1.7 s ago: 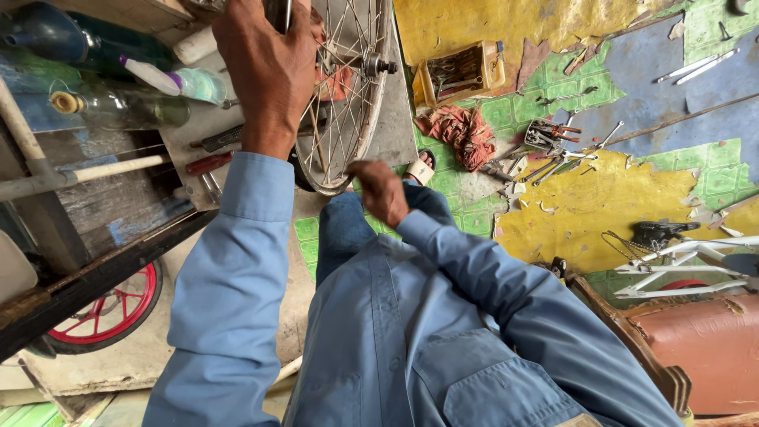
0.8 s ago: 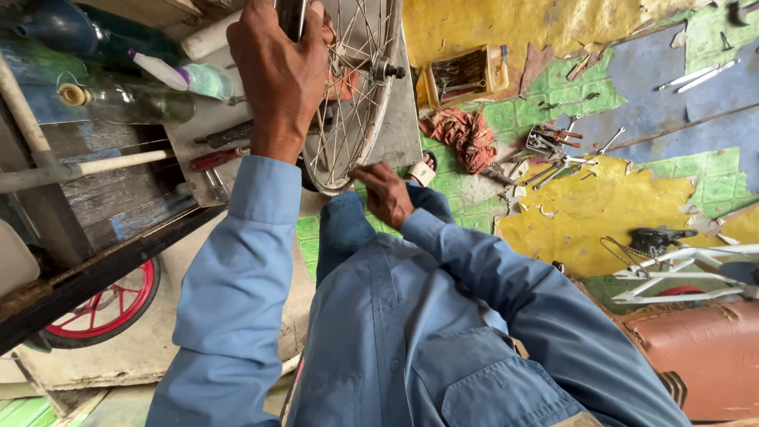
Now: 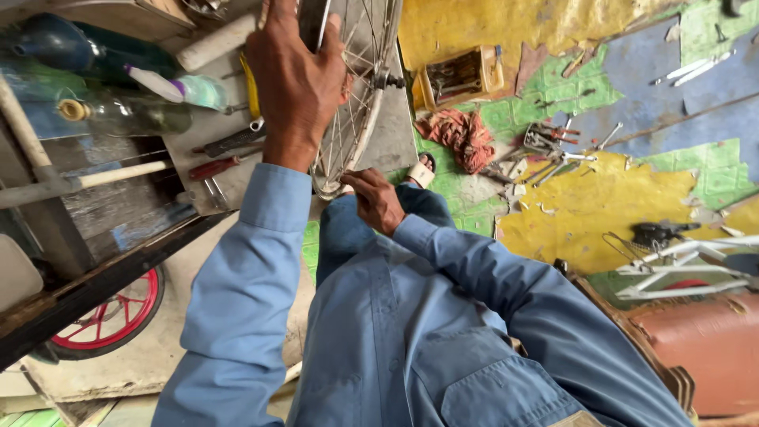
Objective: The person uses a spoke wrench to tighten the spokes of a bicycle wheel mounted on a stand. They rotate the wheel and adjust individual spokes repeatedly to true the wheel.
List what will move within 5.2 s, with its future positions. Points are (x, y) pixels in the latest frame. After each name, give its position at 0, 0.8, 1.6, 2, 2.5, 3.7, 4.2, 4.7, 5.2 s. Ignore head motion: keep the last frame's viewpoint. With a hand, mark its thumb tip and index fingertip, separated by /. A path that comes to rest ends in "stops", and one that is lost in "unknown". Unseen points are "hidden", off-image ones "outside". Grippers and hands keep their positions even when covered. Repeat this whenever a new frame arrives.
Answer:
spoked metal bicycle wheel: (352, 77) (357, 77) (358, 55) (358, 49) (360, 52) (362, 57) (353, 47) (362, 47) (393, 67)
small piece of brown sandpaper: (345, 178) (347, 164) hidden hidden (355, 149) (363, 104) (329, 138) (336, 117) (409, 125)
left hand: (334, 16)/(307, 5) (348, 19)/outside outside outside outside (367, 5)/outside outside outside (448, 25)/outside
right hand: (366, 184)/(347, 170) (364, 176)/(348, 161) (382, 132)/(376, 120) (412, 118)/(406, 102) (366, 152)/(350, 146) (373, 143)/(354, 108) (358, 153)/(327, 140) (355, 137)/(334, 110) (399, 132)/(387, 120)

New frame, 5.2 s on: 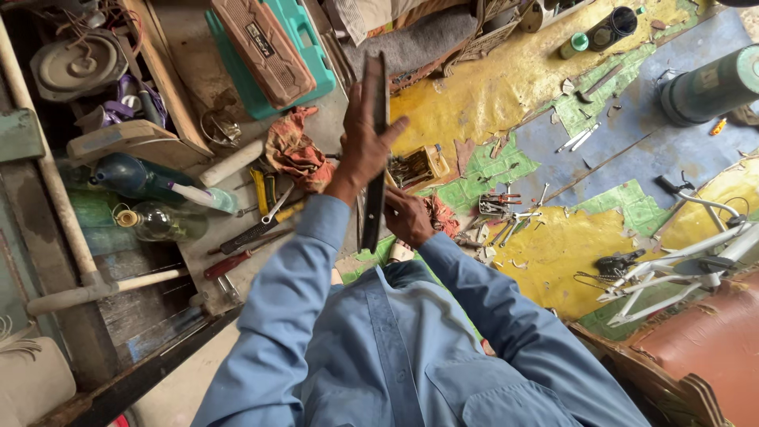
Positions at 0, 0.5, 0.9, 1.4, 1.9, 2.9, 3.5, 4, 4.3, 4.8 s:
spoked metal bicycle wheel: (375, 154) (377, 161) (376, 158) (372, 155) (354, 183) (360, 174) (354, 171) (355, 172) (349, 173) (344, 174)
small piece of brown sandpaper: (392, 198) (436, 198) (466, 198) (424, 216) (381, 155) (386, 136) (372, 138) (373, 127) (371, 124) (355, 157)
left hand: (411, 117)/(377, 65) (423, 172)/(394, 116) (411, 184)/(392, 120) (400, 136)/(367, 125) (384, 142)/(342, 142) (369, 136)/(348, 125) (367, 126)/(334, 130) (366, 123)/(338, 131) (360, 124)/(332, 127) (351, 137)/(329, 117)
right hand: (384, 205)/(373, 197) (413, 208)/(412, 186) (470, 200)/(469, 201) (423, 222)/(423, 209) (395, 170)/(376, 149) (396, 151)/(377, 137) (375, 153)/(371, 138) (389, 149)/(360, 135) (390, 151)/(359, 140) (379, 150)/(350, 148)

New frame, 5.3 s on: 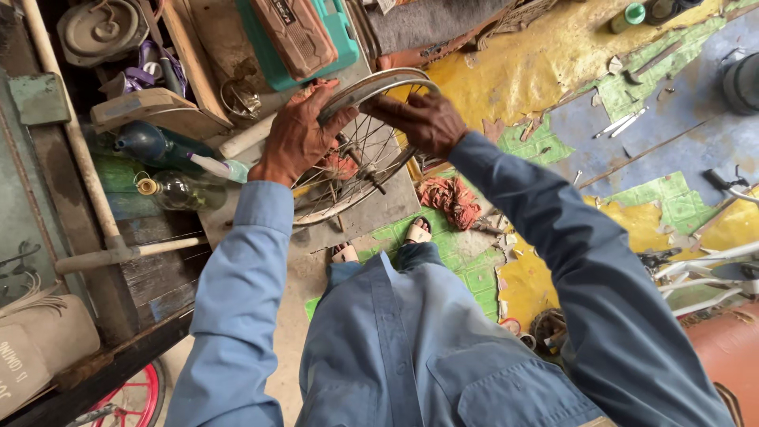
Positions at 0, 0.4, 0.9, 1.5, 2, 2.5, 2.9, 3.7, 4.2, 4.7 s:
small piece of brown sandpaper: (369, 107) (390, 110) (364, 133) (363, 103) (360, 127) (366, 149) (366, 148) (367, 155) (354, 143) (359, 149)
left hand: (353, 116)/(337, 89) (345, 115)/(330, 117) (348, 114)/(331, 116) (350, 114)/(329, 108) (346, 113)/(328, 121) (347, 110)/(328, 113) (349, 110)/(325, 101) (344, 111)/(327, 119) (334, 107)/(326, 107) (326, 106)/(325, 112)
right hand: (394, 123)/(363, 119) (397, 137)/(383, 115) (361, 143)/(363, 112) (366, 141)/(362, 112) (368, 144)/(361, 120) (367, 148)/(357, 123) (371, 151)/(359, 126) (373, 168)/(362, 145) (358, 168)/(349, 139) (367, 172)/(349, 143)

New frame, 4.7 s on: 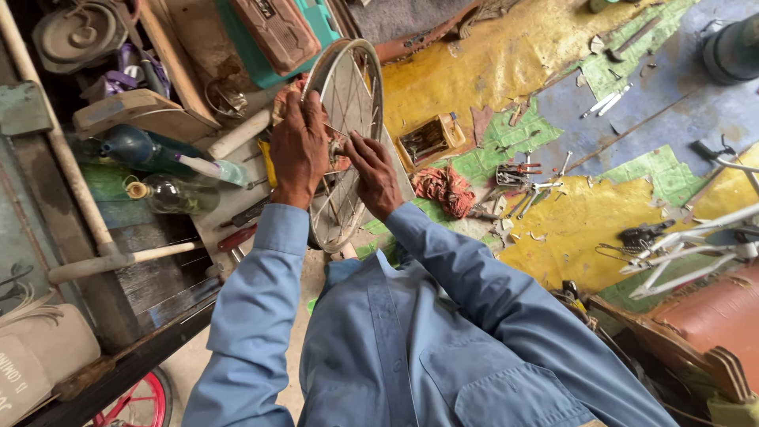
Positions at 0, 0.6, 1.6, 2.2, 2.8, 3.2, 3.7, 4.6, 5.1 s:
spoked metal bicycle wheel: (340, 146) (343, 144) (336, 144) (346, 146) (355, 143) stops
small piece of brown sandpaper: (350, 140) hidden (346, 157) (343, 165) (345, 178) (345, 189) (360, 171) (365, 152) (362, 172)
left hand: (313, 96)/(313, 103) (317, 86)/(306, 78) (310, 92)/(305, 91) (327, 92)/(313, 89) (344, 88)/(325, 84) (351, 94)/(327, 83) (356, 92)/(330, 92) (349, 92)/(323, 84) (357, 91)/(328, 90)
right hand: (360, 163)/(339, 135) (352, 160)/(333, 131) (364, 170)/(343, 148) (351, 188)/(333, 164) (363, 207)/(343, 187) (369, 208)/(345, 195) (372, 201)/(356, 172) (377, 170)/(362, 142) (374, 194)/(356, 176)

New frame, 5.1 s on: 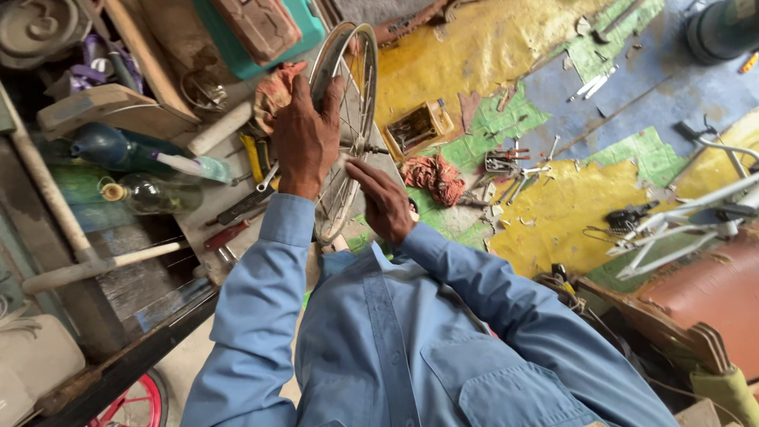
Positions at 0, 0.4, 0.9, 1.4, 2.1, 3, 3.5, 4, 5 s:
spoked metal bicycle wheel: (343, 139) (350, 135) (353, 122) (319, 139) (331, 133) (340, 135) (325, 131) (331, 132) (323, 131)
small piece of brown sandpaper: (350, 165) (333, 180) hidden hidden hidden hidden (323, 176) (324, 172) (325, 164)
left hand: (341, 81)/(311, 80) (356, 79)/(327, 87) (345, 156)/(324, 140) (313, 103)/(280, 99) (331, 90)/(291, 79) (342, 91)/(303, 82) (322, 81)/(282, 68) (330, 82)/(295, 68) (311, 79)/(272, 71)
right hand: (363, 187)/(344, 170) (345, 199)/(327, 181) (348, 168)/(342, 153) (368, 160)/(357, 141) (344, 186)/(326, 173) (356, 180)/(334, 155) (346, 198)/(322, 170) (337, 198)/(317, 182) (352, 188)/(320, 172)

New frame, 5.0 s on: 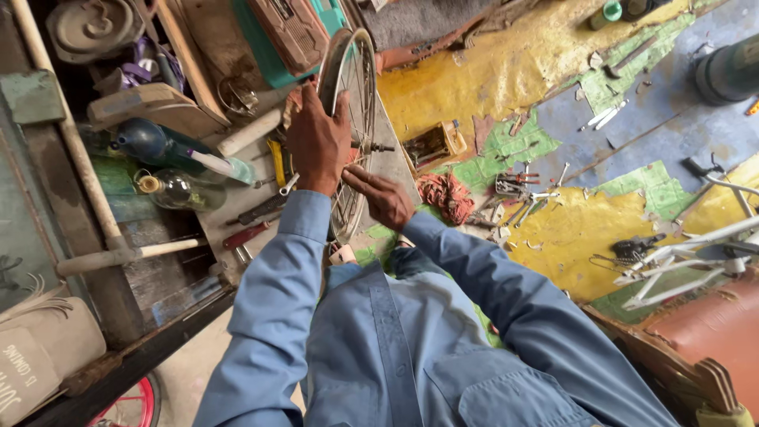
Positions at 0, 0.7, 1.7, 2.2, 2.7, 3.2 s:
spoked metal bicycle wheel: (350, 141) (352, 142) (338, 133) (343, 132) (342, 130) (337, 130)
small piece of brown sandpaper: (347, 173) (359, 170) (342, 198) (343, 201) (366, 157) (365, 180)
left hand: (344, 92)/(307, 82) (345, 90)/(313, 82) (324, 80)/(296, 85) (329, 77)/(305, 84) (333, 71)/(305, 73) (326, 71)/(302, 78)
right hand: (370, 198)/(342, 179) (383, 186)/(357, 172) (376, 209)/(341, 193) (370, 208)/(339, 194) (379, 188)/(362, 158) (377, 195)/(360, 175)

